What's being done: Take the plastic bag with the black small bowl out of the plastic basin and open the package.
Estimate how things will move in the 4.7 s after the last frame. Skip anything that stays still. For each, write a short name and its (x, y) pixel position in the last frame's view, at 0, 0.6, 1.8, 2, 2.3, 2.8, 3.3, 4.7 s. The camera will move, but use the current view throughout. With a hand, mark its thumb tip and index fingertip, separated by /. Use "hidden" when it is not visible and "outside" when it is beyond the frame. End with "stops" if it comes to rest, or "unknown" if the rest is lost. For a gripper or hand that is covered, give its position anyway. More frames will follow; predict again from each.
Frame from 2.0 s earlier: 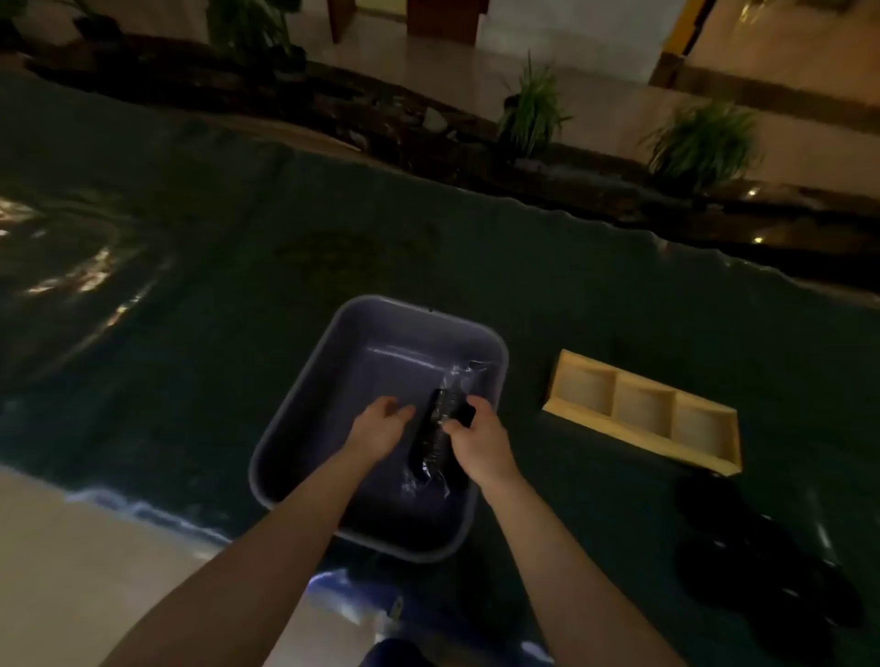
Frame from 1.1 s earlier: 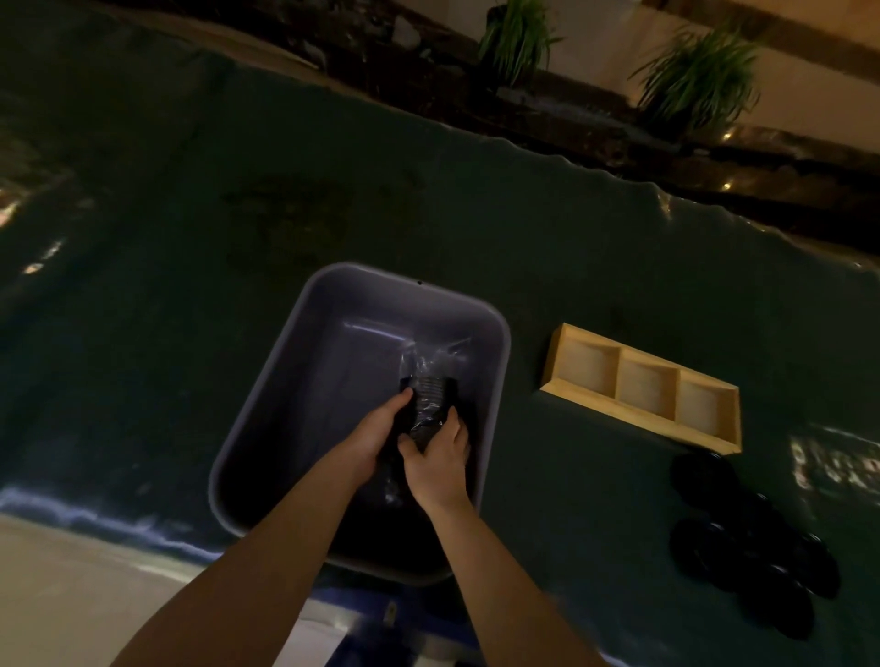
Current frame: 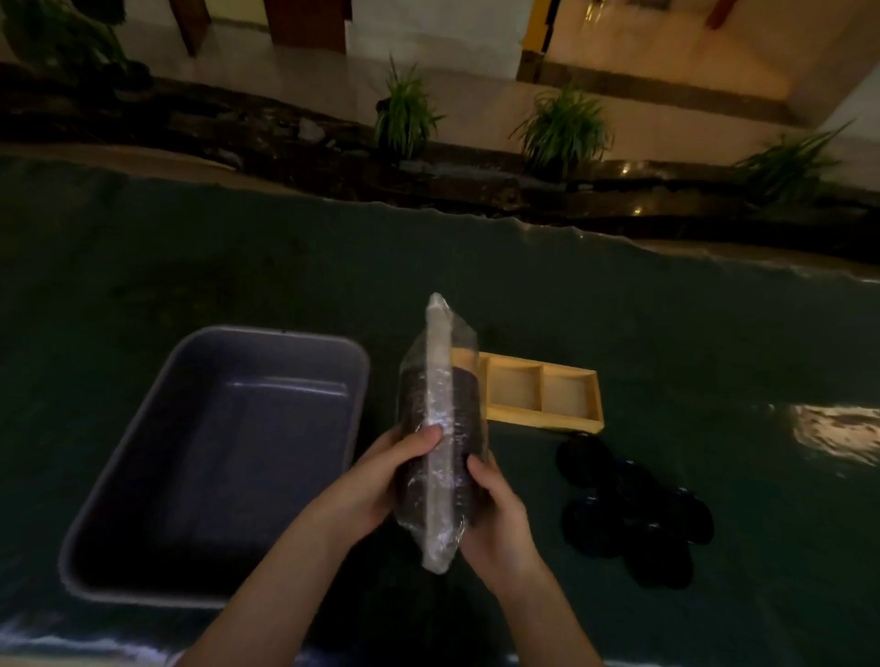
clear plastic bag: (440, 429) (504, 480) (511, 453) (516, 454) (515, 453) (528, 457) (530, 447) (509, 481)
stack of small black bowls: (440, 443) (499, 494) (497, 463) (500, 462) (498, 462) (496, 463) (478, 454) (517, 511)
left hand: (447, 439)/(445, 427) (540, 485)/(478, 458) (523, 443)/(469, 411) (525, 443)/(469, 411) (524, 441)/(467, 411) (526, 439)/(469, 409) (506, 426)/(453, 400) (511, 476)/(514, 469)
right hand: (453, 458)/(441, 432) (525, 492)/(525, 468) (541, 455)/(539, 448) (519, 458)/(548, 446) (545, 452)/(550, 450) (557, 450)/(579, 443) (596, 444)/(585, 454) (513, 461)/(510, 458)

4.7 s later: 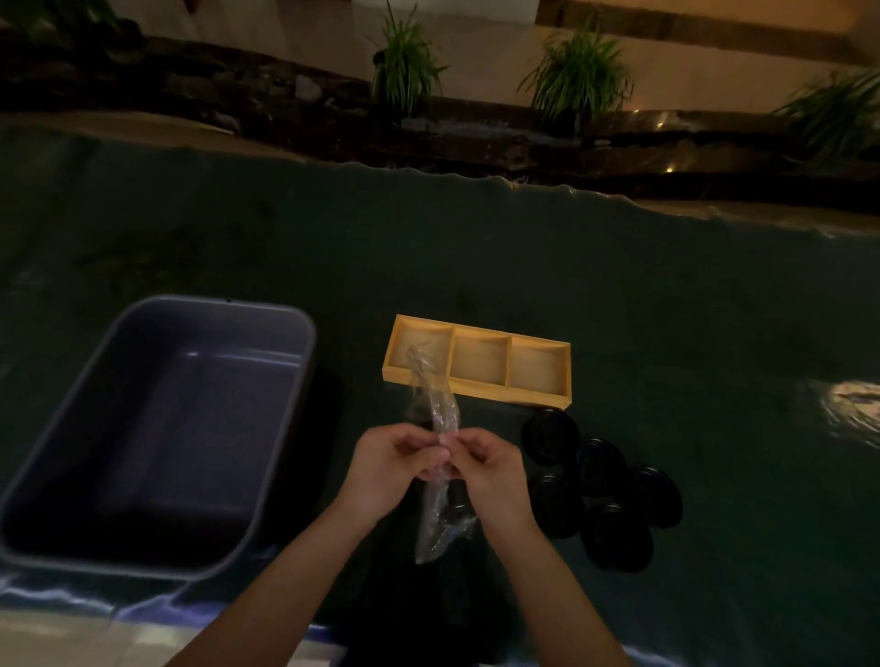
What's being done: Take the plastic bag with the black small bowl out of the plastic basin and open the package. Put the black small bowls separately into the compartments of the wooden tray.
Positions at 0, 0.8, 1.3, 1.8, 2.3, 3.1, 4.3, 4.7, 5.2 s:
clear plastic bag: (437, 461) (458, 453) (469, 457) (486, 460) (477, 464) (480, 478) (468, 491) stops
stack of small black bowls: (443, 492) (449, 462) (450, 454) (457, 452) (455, 454) (437, 455) (424, 365) (399, 382) (387, 379)
left hand: (442, 454)/(445, 448) (413, 440)/(405, 421) (419, 477)/(424, 428) (419, 480)/(431, 433) (425, 468)/(428, 429) (391, 392)/(414, 402) (418, 373)/(409, 343) (391, 400)/(368, 356) (372, 389)/(354, 334)
right hand: (444, 439)/(437, 437) (506, 473)/(527, 421) (431, 514)/(422, 418) (419, 498)/(423, 412) (413, 491)/(427, 428) (428, 474)/(438, 390) (370, 470)/(495, 304) (427, 392)/(430, 370) (400, 389)/(445, 329)

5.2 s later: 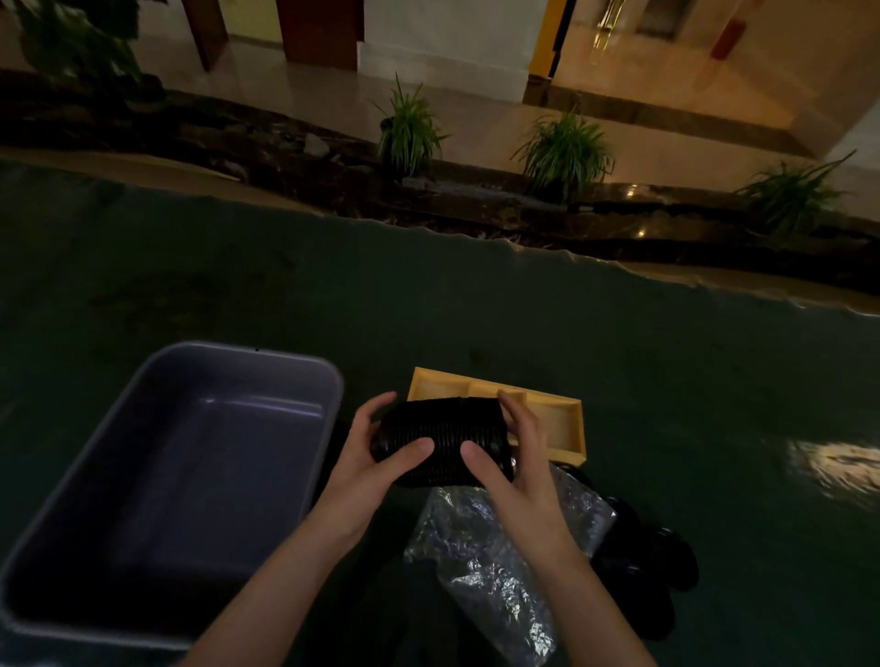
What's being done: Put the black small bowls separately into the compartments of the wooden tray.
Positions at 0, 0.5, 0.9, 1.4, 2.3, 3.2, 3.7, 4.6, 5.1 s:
stack of small black bowls: (443, 440) (436, 442) (449, 423) (419, 419) (399, 410) (484, 404) (500, 407) (453, 401) (430, 400)
stack of small black bowls: hidden hidden hidden (488, 404) (439, 394) stops
stack of small black bowls: hidden hidden hidden hidden hidden hidden hidden (554, 396) (490, 409)
left hand: (432, 450)/(403, 393) (444, 457)/(409, 395) (447, 429)/(414, 389) (412, 415)/(401, 394) (391, 406)/(379, 394) (495, 403)/(466, 373) (501, 412)/(474, 369) (452, 399)/(444, 382) (425, 401)/(418, 383)
right hand: (463, 452)/(496, 393) (444, 445)/(480, 404) (460, 419)/(480, 385) (478, 394)/(479, 375) (419, 407)/(433, 368) (477, 443)/(517, 349) (505, 421)/(521, 373) (554, 388)/(544, 369) (470, 428)/(496, 369)

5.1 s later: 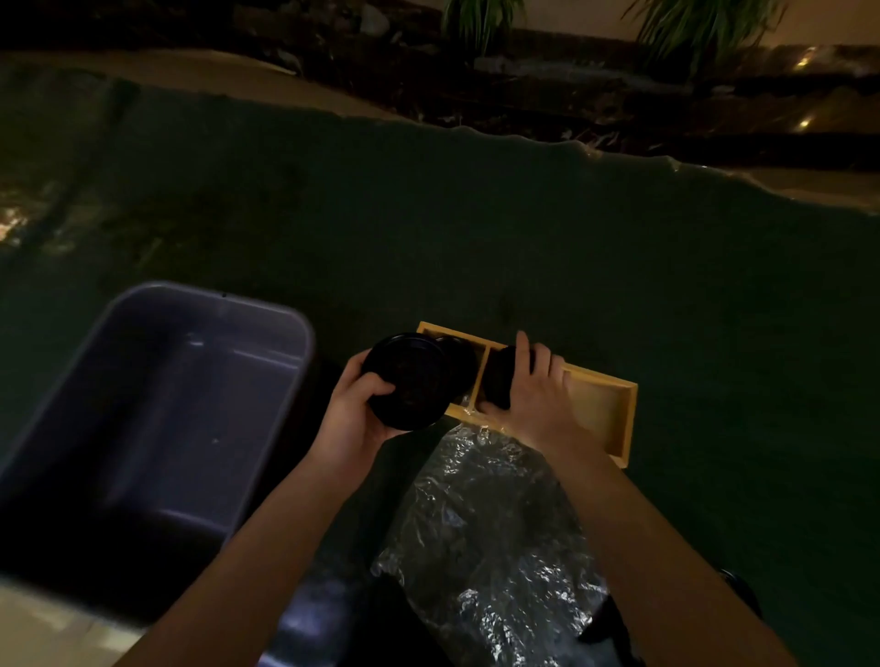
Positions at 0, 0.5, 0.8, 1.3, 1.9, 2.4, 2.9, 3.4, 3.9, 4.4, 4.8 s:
clear plastic bag: (492, 550) (492, 550) (492, 550) (492, 550) (492, 550) (492, 550) (492, 550) (464, 567) (425, 559) (415, 556) (429, 560)
stack of small black bowls: (408, 380) (426, 384) (483, 404) (563, 440) (602, 400) (589, 409) stops
shallow black bowl: hidden hidden hidden outside outside outside outside outside outside outside (595, 620)
left hand: (392, 387)/(396, 355) (411, 392)/(412, 353) (479, 412)/(479, 364) (599, 465)/(565, 390) (535, 446)/(539, 422) (538, 467)/(541, 447) (585, 500)/(594, 474) (500, 484)/(510, 481) (448, 470)/(463, 444) (523, 559)/(536, 522) (521, 568)/(535, 523)
right hand: (475, 406)/(522, 333) (481, 404)/(539, 333) (448, 488)/(540, 354) (528, 470)/(610, 391) (563, 422)/(622, 359) (548, 407)/(612, 364) (717, 565)/(720, 556) (652, 649)/(690, 643) (613, 633)/(699, 634) (642, 658)/outside (535, 600)/(597, 573)

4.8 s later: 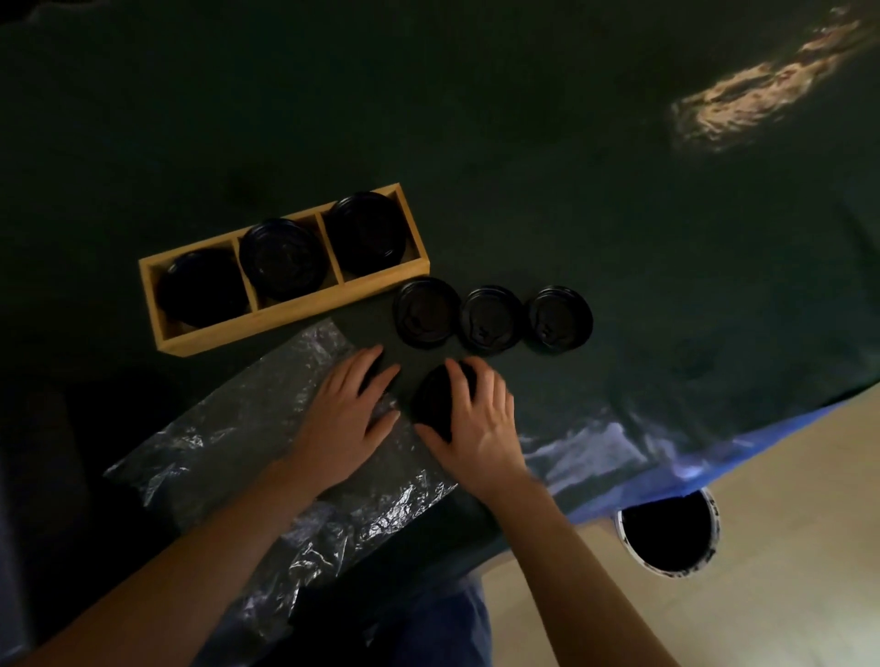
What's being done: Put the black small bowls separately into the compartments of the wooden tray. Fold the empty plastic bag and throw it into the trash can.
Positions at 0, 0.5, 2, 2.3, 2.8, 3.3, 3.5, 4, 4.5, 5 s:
clear plastic bag: (286, 474) (286, 474) (286, 474) (286, 474) (286, 474) (286, 474) (286, 474) (286, 474) (286, 482) (264, 502)
shallow black bowl: (448, 396) (567, 302) (421, 300) (417, 306) (345, 210) (353, 213) (355, 214) (347, 214) stops
shallow black bowl: (445, 402) (567, 305) (419, 298) (412, 303) (330, 202) (337, 206) (339, 207) hidden hidden hidden
shallow black bowl: (558, 319) (558, 319) (423, 305) (418, 310) (347, 215) (353, 216) (354, 216) hidden hidden hidden
shallow black bowl: (491, 319) (491, 319) (424, 307) (420, 312) (350, 218) (356, 218) (357, 219) hidden hidden hidden
shallow black bowl: (426, 312) (426, 312) (425, 316) (427, 320) (369, 231) (373, 229) (375, 229) hidden hidden hidden
left hand: (397, 410)/(390, 368) (399, 411)/(391, 367) (380, 381)/(371, 347) (359, 365)/(351, 333) (325, 371)/(314, 343) (300, 372)/(288, 345) (299, 369)/(287, 344) (208, 424)/(194, 398) (185, 502)/(159, 510) (163, 532)/(186, 524)
right hand: (419, 424)/(455, 365) (529, 317)/(592, 277) (402, 325)/(440, 254) (393, 340)/(431, 267) (335, 258)/(357, 158) (330, 266)/(341, 176) (324, 271)/(338, 161) (344, 276)/(358, 239) (356, 400)/(390, 375) (358, 419)/(372, 425)

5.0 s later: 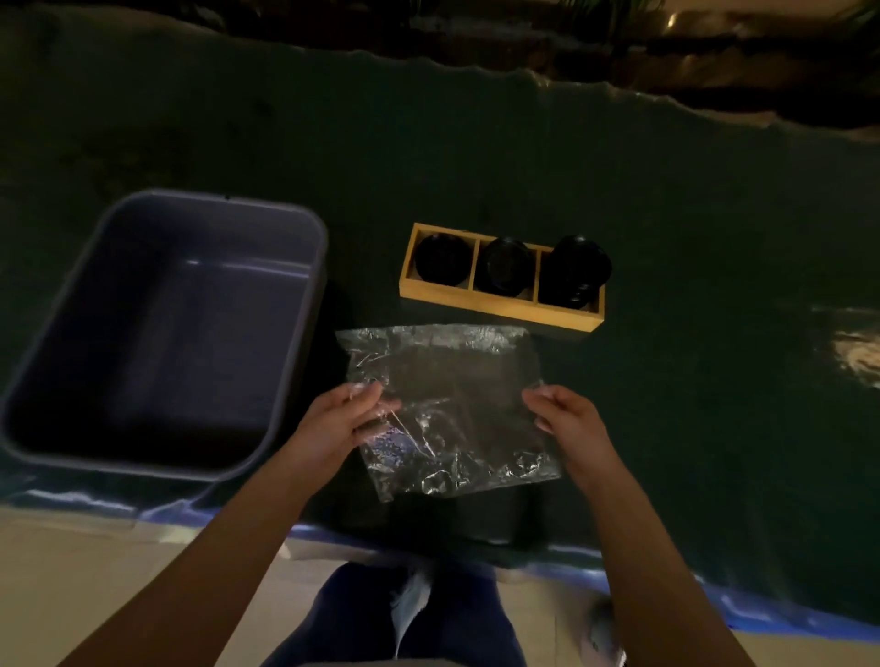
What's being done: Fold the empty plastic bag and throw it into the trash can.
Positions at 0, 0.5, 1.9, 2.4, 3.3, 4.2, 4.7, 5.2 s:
clear plastic bag: (451, 408) (470, 396) (585, 290) (563, 294) (572, 301) (590, 229) (572, 236) (570, 255)
left hand: (383, 390)/(384, 397) (383, 342)/(375, 347) (423, 332)/(426, 340) (431, 251)/(445, 264) (452, 275)/(442, 193) (537, 163)/(472, 150) (522, 214)/(519, 221) (490, 234)/(525, 206)
right hand: (522, 396)/(523, 408) (549, 365)/(534, 373) (698, 289)/(668, 286) (678, 285)/(654, 303) (681, 287)/(709, 211) (607, 201)/(596, 208) (607, 206)/(585, 220) (639, 252)/(607, 221)

